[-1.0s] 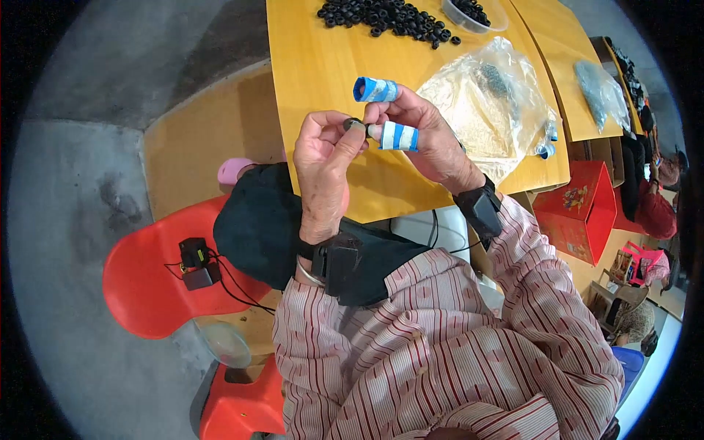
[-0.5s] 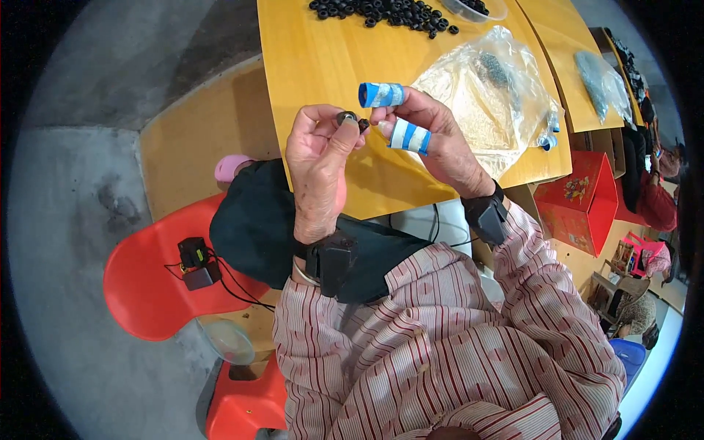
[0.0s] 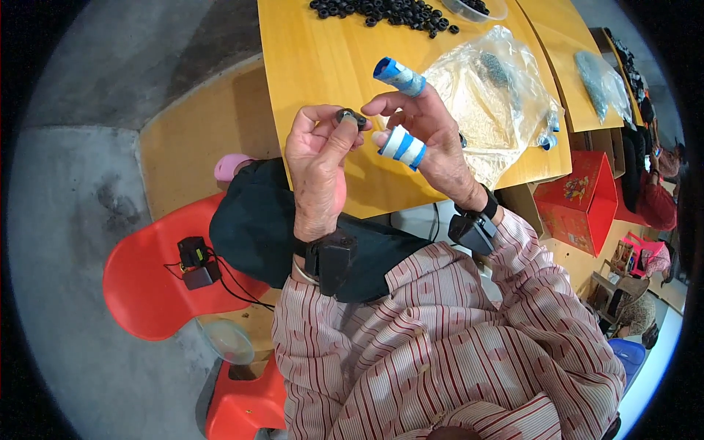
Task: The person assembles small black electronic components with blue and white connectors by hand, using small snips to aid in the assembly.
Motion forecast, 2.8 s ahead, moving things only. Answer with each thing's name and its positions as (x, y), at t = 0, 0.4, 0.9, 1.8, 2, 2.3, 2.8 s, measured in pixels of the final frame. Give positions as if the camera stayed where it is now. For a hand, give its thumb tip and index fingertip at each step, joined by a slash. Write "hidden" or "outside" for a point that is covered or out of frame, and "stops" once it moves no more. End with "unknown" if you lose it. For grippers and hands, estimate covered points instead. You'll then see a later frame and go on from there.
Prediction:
small black round housing: (344, 114) (344, 116) (343, 118) (371, 129) (379, 133) (383, 134) (387, 135)
small black plug insert: (360, 121) (362, 120) (375, 120) (398, 121) (398, 128) stops
left hand: (351, 121)/(340, 112) (349, 121)/(342, 111) (350, 124)/(342, 114) (381, 139)/(366, 122) (388, 142)/(373, 127) (392, 143)/(377, 129) (396, 144)/(382, 130)
right hand: (374, 141)/(375, 77) (374, 130)/(372, 75) (392, 141)/(366, 103) (410, 121)/(404, 72) (411, 133)/(402, 80) (408, 136)/(399, 84) (407, 135)/(395, 90)

